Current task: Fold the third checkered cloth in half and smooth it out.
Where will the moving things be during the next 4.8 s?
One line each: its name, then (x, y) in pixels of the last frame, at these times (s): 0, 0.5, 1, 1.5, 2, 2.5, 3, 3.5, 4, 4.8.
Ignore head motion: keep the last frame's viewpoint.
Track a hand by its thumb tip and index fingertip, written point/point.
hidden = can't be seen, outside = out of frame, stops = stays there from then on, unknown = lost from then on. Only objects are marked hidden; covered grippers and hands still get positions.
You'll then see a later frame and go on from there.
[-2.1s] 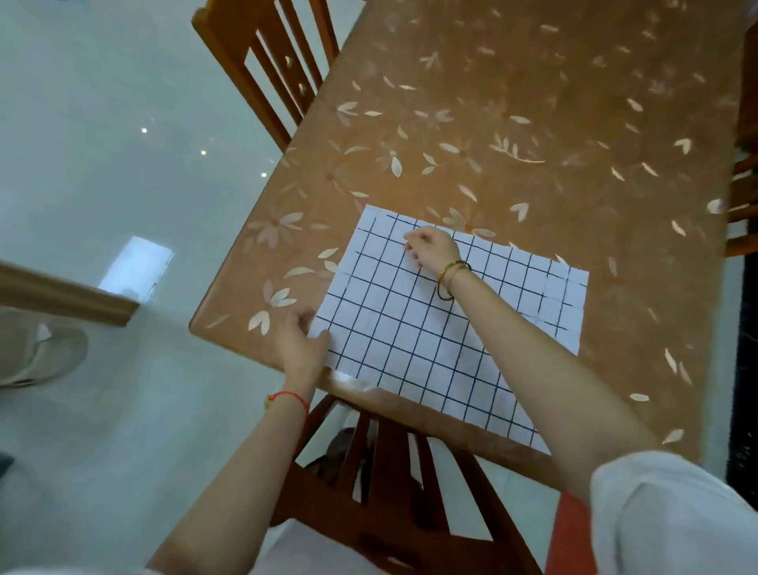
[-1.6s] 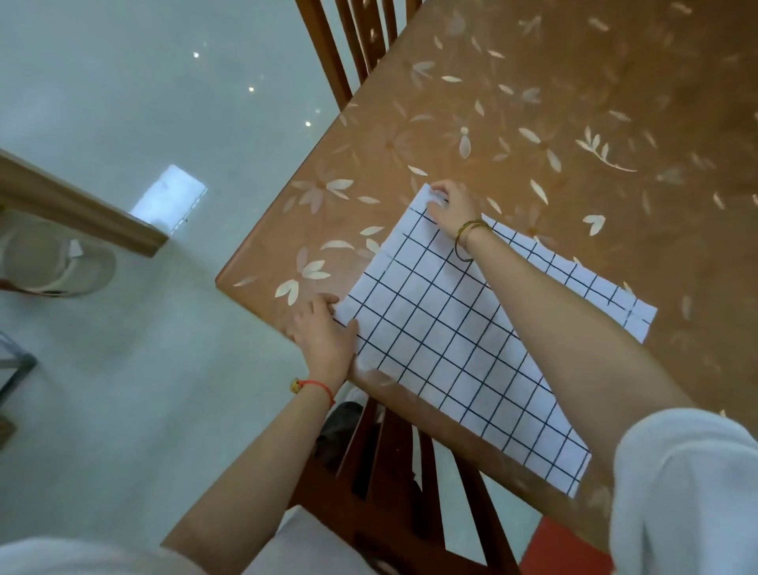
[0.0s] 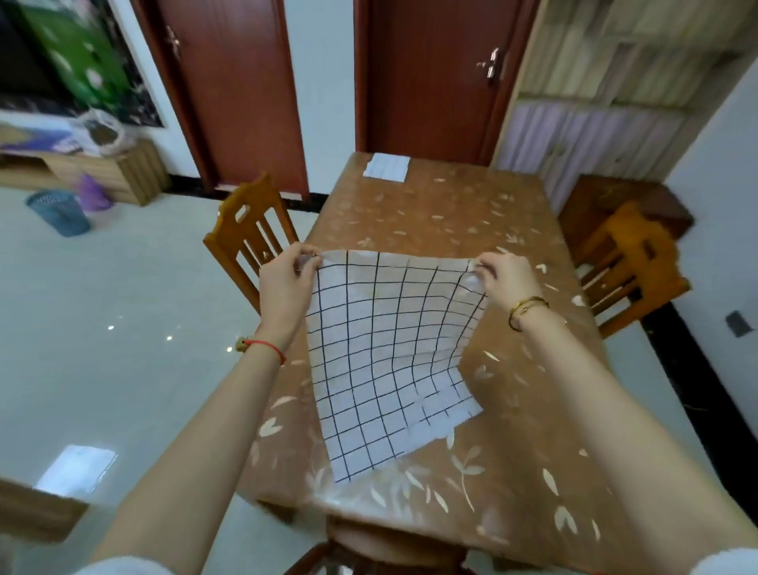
white checkered cloth: (388, 356) (442, 279) (494, 227) (506, 258) (461, 315) (438, 329) (434, 382) (431, 397) (430, 413) (431, 413)
left hand: (317, 257)/(321, 256) (349, 112)/(354, 110) outside (413, 56)/(412, 55) (392, 189)/(390, 191) (388, 212)/(389, 212) (376, 304)/(376, 299) (369, 396)/(357, 384) (361, 450)/(354, 458) (355, 392)/(350, 387)
right hand: (483, 267)/(476, 276) (595, 163)/(593, 168) (750, 39)/(743, 44) (725, 96)/(719, 98) (591, 225)/(584, 234) (530, 234)/(525, 235) (504, 321)/(502, 330) (493, 403)/(498, 417) (501, 459)/(502, 472) (508, 415)/(504, 415)

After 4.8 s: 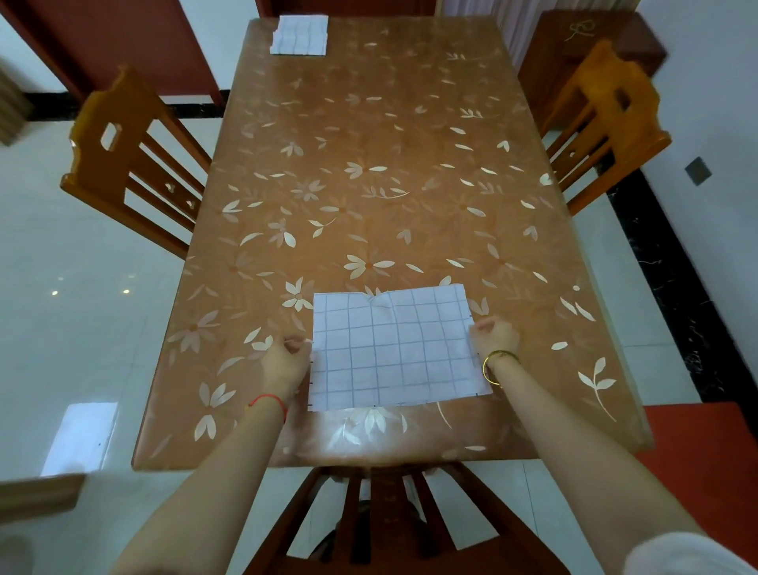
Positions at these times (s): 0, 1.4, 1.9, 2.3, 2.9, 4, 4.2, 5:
white checkered cloth: (394, 347) (397, 338) (397, 340) (399, 340) (400, 336) (385, 365) stops
left hand: (305, 343)/(299, 337) (313, 302)/(309, 303) (326, 379)/(315, 379) (333, 385)/(320, 393) (328, 374)/(312, 389) (309, 399)/(297, 417) (306, 395)/(285, 416) (325, 343)/(316, 306)
right hand: (477, 330)/(473, 331) (480, 299)/(483, 309) (476, 370)/(483, 376) (473, 388)/(491, 384) (477, 386)/(480, 390) (475, 420)/(474, 418) (471, 429)/(475, 420) (361, 334)/(362, 305)

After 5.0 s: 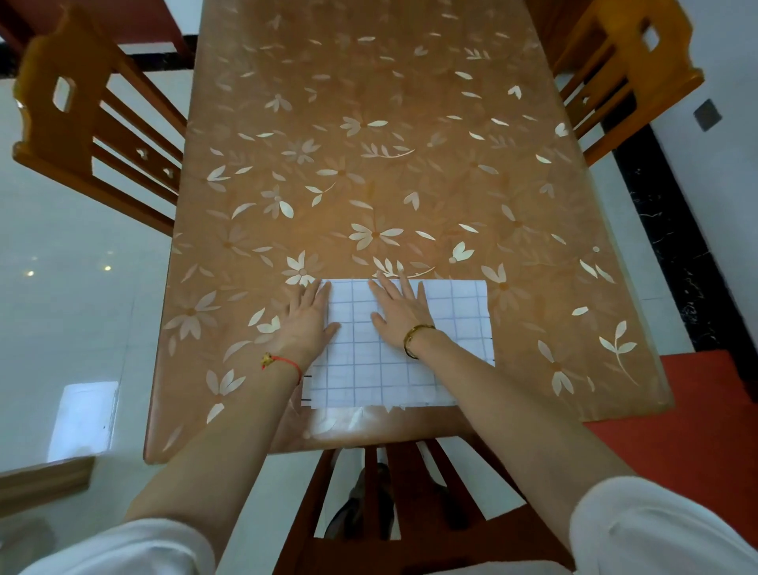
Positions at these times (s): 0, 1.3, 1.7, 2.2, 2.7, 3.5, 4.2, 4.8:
white checkered cloth: (400, 343) (399, 342) (399, 341) (396, 342) (397, 342) (414, 342) (442, 349) (444, 354)
left hand: (336, 321)/(324, 282) (324, 312)/(317, 280) (321, 311)/(315, 279) (321, 332)/(294, 324) (328, 346)/(307, 347) (379, 344)/(376, 302) (458, 354)/(446, 308) (383, 307)/(395, 286)
right hand: (376, 310)/(374, 279) (398, 301)/(405, 275) (477, 303)/(489, 282) (409, 311)/(406, 283) (408, 318)/(401, 277) (413, 327)/(402, 296) (487, 329)/(460, 341) (474, 354)/(479, 366)

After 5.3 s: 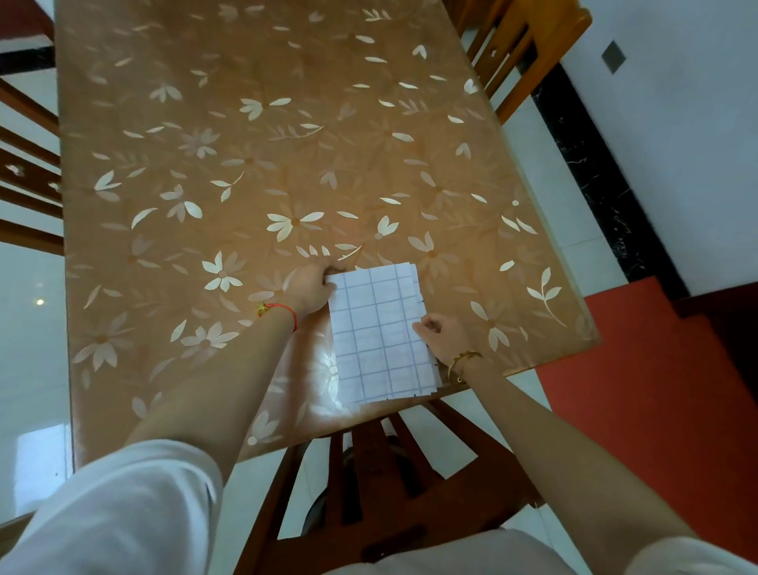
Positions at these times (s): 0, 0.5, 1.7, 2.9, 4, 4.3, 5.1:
white checkered cloth: (380, 332) (347, 341) (342, 332) (342, 333) (340, 337) stops
left hand: (328, 289)/(341, 270) (297, 284)/(292, 279) (283, 319)/(287, 288) (287, 320)/(286, 283) (297, 330)/(297, 288) stops
right hand: (416, 326)/(420, 336) (382, 332)/(386, 342) (373, 301)/(376, 301) (375, 285)/(381, 258) (370, 279)/(372, 281) (381, 282)/(380, 283) (384, 283)/(388, 275)

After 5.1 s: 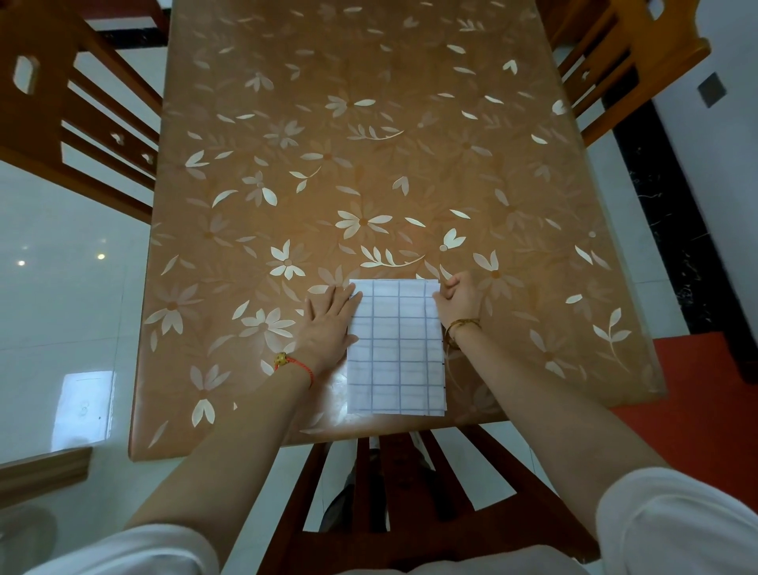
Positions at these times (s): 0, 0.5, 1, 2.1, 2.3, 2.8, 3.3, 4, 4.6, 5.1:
left hand: (355, 332)/(357, 289) (355, 332)/(356, 289) (354, 332)/(356, 289) (345, 421)/(353, 406) (343, 421)/(353, 414) (333, 349)/(332, 332) (347, 304)/(347, 301) (349, 297)/(353, 293) (351, 287)/(344, 286) (349, 299)/(351, 305)
right hand: (442, 296)/(448, 288) (366, 314)/(369, 283) (431, 299)/(438, 268) (372, 313)/(362, 291) (371, 315)/(362, 292) (450, 317)/(450, 319) (434, 299)/(440, 292) (432, 297)/(438, 288) (437, 296)/(437, 292) (443, 289)/(444, 289)

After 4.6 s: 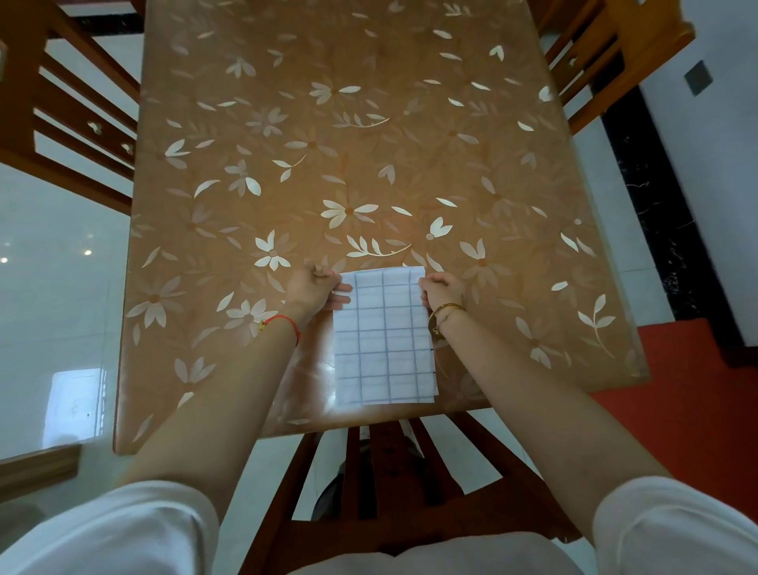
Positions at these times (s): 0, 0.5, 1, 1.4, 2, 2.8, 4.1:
white checkered cloth: (384, 336) (386, 322) (386, 345) (390, 349) (391, 355) (380, 353) (384, 354)
left hand: (336, 276)/(329, 276) (334, 289)/(336, 295) (329, 301)/(340, 316) (340, 336)/(342, 325) (339, 360)/(344, 331) (334, 357)/(337, 317) (338, 365)/(332, 327)
right hand: (423, 285)/(424, 281) (428, 277)/(430, 278) (431, 300)/(430, 304) (431, 316)/(443, 315) (434, 338)/(439, 324) (424, 344)/(433, 319) (355, 356)/(347, 325)

